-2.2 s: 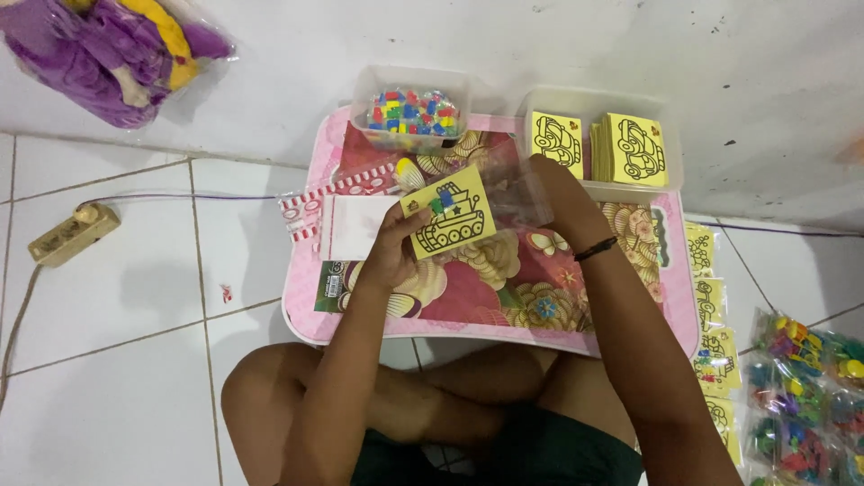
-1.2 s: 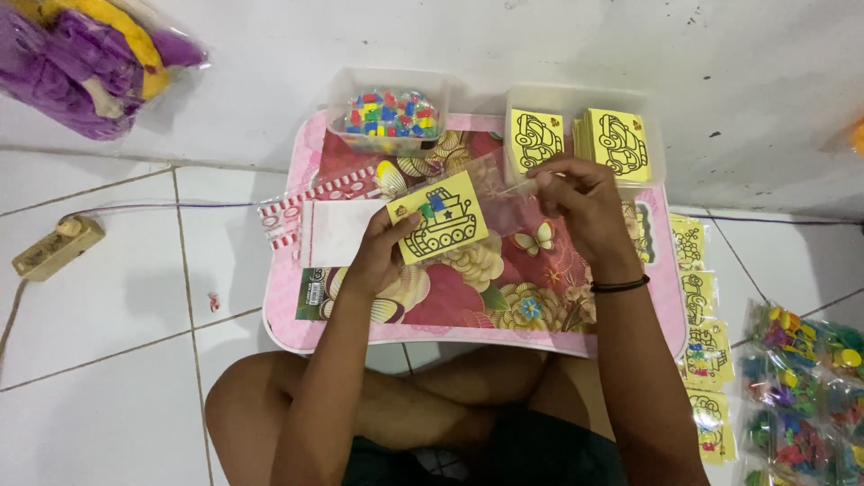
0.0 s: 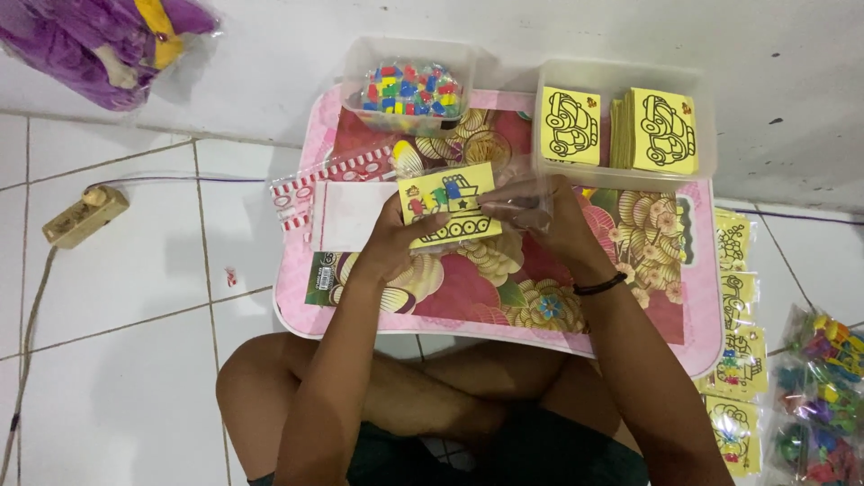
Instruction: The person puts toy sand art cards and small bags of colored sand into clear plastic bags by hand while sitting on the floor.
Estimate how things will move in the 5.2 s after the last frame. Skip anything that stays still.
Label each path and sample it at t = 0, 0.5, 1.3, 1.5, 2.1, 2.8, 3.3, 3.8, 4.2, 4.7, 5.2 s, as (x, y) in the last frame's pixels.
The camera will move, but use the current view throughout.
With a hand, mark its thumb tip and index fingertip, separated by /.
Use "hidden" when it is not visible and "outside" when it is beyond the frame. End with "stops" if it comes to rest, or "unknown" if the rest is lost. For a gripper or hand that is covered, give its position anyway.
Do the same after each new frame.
clear bag with yellow tank card and colored sand packets: (456, 205) (454, 204) (456, 207) (458, 206) (449, 196) (478, 207) (482, 230) (481, 229) (486, 225) stops
left hand: (446, 217)/(440, 196) (446, 218)/(438, 197) (444, 218)/(438, 196) (446, 218)/(440, 197) (442, 209)/(434, 191) (438, 206)/(444, 196) (445, 208)/(427, 188) (445, 213)/(444, 190) (449, 212)/(449, 196) (441, 207)/(441, 204) (441, 197)/(441, 193)
right hand: (489, 210)/(483, 195) (500, 207)/(496, 197) (514, 202)/(485, 204) (532, 196)/(485, 209) (526, 246)/(511, 234) (522, 188)/(522, 192) (518, 202)/(509, 203) (516, 206)/(514, 175) (518, 203)/(517, 193) (522, 192)/(516, 194) (517, 199)/(516, 202)

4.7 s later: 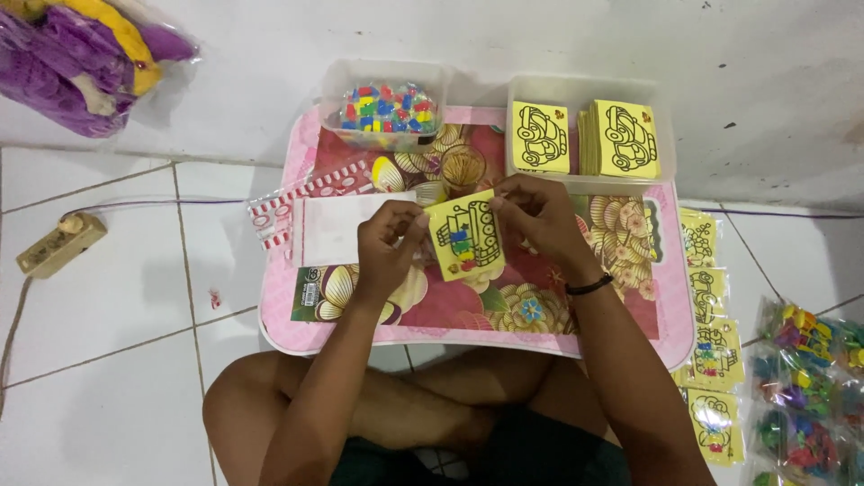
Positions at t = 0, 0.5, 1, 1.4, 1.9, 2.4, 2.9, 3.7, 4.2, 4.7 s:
clear bag with yellow tank card and colored sand packets: (466, 235) (465, 229) (491, 213) (581, 222) (750, 264) (758, 363) (710, 375) (688, 344) (707, 360) (707, 360)
left hand: (422, 219)/(422, 215) (421, 209)/(421, 205) (431, 221)/(435, 201) (486, 224)/(499, 215) (540, 226)/(557, 220) (536, 229)/(542, 224) (533, 225)/(540, 221) (538, 223)/(541, 221) (532, 222)/(540, 219) (382, 209)/(385, 196)
right hand: (497, 200)/(492, 202) (494, 207)/(493, 210) (519, 196)/(519, 192) (615, 199)/(612, 198) (788, 247)/(781, 255) (785, 352)/(785, 360) (738, 365)/(735, 374) (690, 342)/(698, 334) (735, 306)/(748, 287) (480, 251)/(474, 243)

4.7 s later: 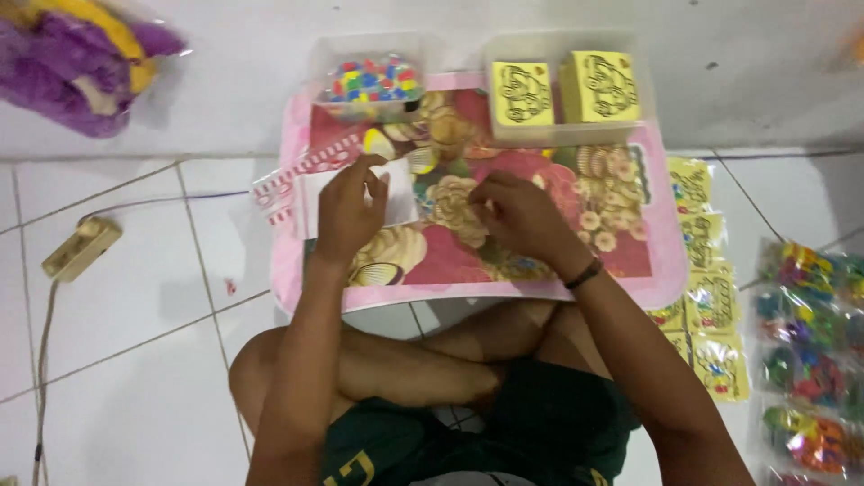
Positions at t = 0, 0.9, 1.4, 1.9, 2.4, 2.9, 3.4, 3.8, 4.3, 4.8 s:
clear plastic bag: hidden (350, 199) (364, 196) (476, 178) (506, 195) (510, 179) (532, 234) (523, 224) (523, 220) (515, 211)
left hand: (383, 178)/(385, 164) (373, 195)/(374, 172) (379, 195)/(383, 175) (377, 198)/(383, 178) (429, 210)/(435, 220) (495, 181)/(485, 172) (517, 203)/(520, 178) (503, 197)/(505, 192) (493, 211)/(492, 211) (494, 213)/(492, 214)
right hand: (481, 210)/(475, 203) (410, 197)/(416, 193) (427, 192)/(424, 188) (528, 187)/(528, 184) (566, 177)/(572, 181) (573, 191)/(575, 190) (561, 219)/(532, 198) (539, 201)/(537, 198) (541, 201)/(539, 200) (541, 201)/(545, 203)

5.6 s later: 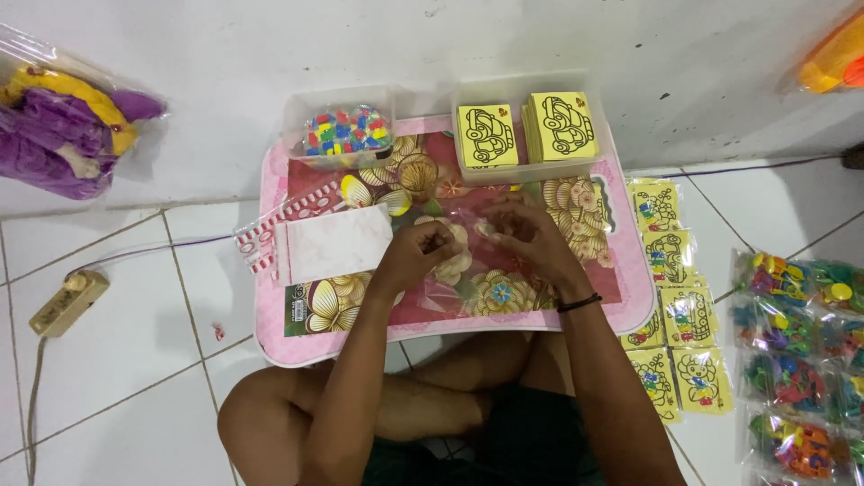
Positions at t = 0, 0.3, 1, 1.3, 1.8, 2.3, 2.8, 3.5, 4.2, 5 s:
clear plastic bag: (462, 252) (466, 247) (475, 237) (475, 238) (477, 235) (476, 242) (473, 242) (472, 245) (422, 241) (449, 267)
left hand: (454, 251)/(451, 251) (456, 242)/(453, 254) (452, 248)/(453, 254) (452, 249)/(452, 254) (457, 249)/(463, 253) (458, 248)/(465, 253) (458, 246)/(465, 249) (452, 242)/(454, 249) (404, 255)/(408, 255) (439, 276)/(462, 243)
right hand: (485, 239)/(480, 217) (490, 233)/(493, 229) (508, 214)/(505, 209) (508, 213)/(508, 208) (511, 215)/(509, 213) (530, 199)/(509, 202) (511, 208)/(497, 202) (510, 202)/(503, 205) (525, 205)/(514, 197) (496, 245)/(488, 224)

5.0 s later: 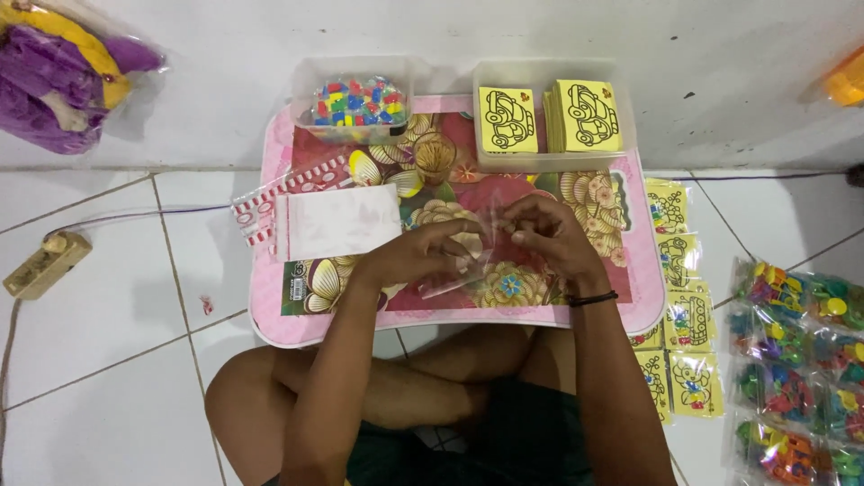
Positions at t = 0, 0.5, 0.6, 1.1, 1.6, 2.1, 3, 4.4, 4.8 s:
clear plastic bag: (462, 255) (460, 248) (460, 248) (462, 248) (467, 245) (469, 243) (422, 243) (415, 243) (414, 241)
left hand: (451, 264)/(477, 231) (451, 246)/(467, 237) (449, 239)/(467, 230) (444, 245)/(463, 237) (442, 239)/(462, 235) (451, 239)/(466, 232) (412, 231)/(415, 226) stops
right hand: (512, 235)/(506, 213) (515, 218)/(510, 209) (512, 223)/(507, 211) (511, 217)/(507, 206) (517, 211)/(512, 205) (534, 211)/(497, 220) (528, 203)/(514, 204) (518, 203)/(509, 204) (518, 203)/(510, 204)

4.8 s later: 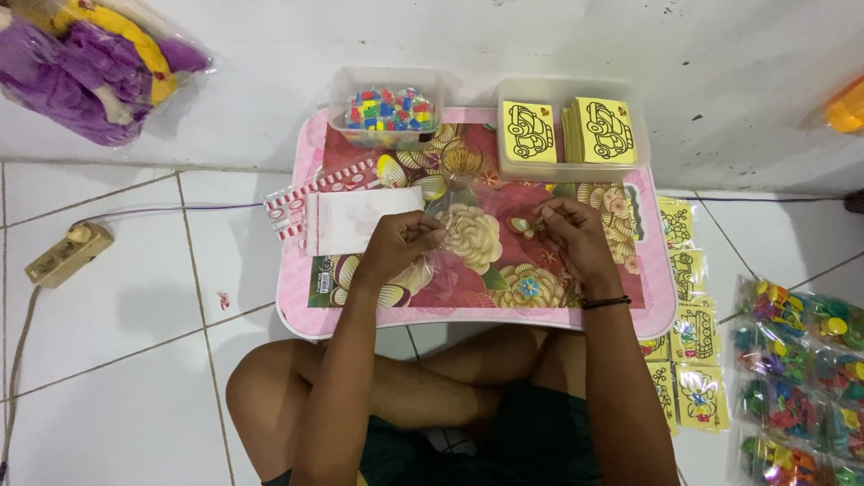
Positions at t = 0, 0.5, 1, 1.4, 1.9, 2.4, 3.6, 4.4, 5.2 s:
clear plastic bag: (441, 243) (441, 240) (445, 238) (444, 242) (446, 237) (441, 235) (451, 234) (458, 242) (480, 244)
yellow car sand art card: (529, 132) (529, 132) (529, 132) (529, 132) (531, 125) (535, 125) (498, 203) (477, 223) (486, 237)
left hand: (438, 236)/(439, 231) (435, 232)/(439, 232) (436, 230)/(438, 226) (441, 234)/(442, 230) (443, 229)/(444, 229) (442, 226)/(442, 228) (443, 237)/(445, 231) (446, 252)/(450, 238) (418, 223)/(446, 223)
right hand: (544, 208)/(536, 210) (543, 210)/(535, 211) (543, 208)/(536, 206) (563, 153)/(559, 144) (535, 159)/(525, 95) (556, 113)/(557, 115) (534, 177)/(524, 170) (498, 209)/(497, 187) (515, 244)/(519, 241)

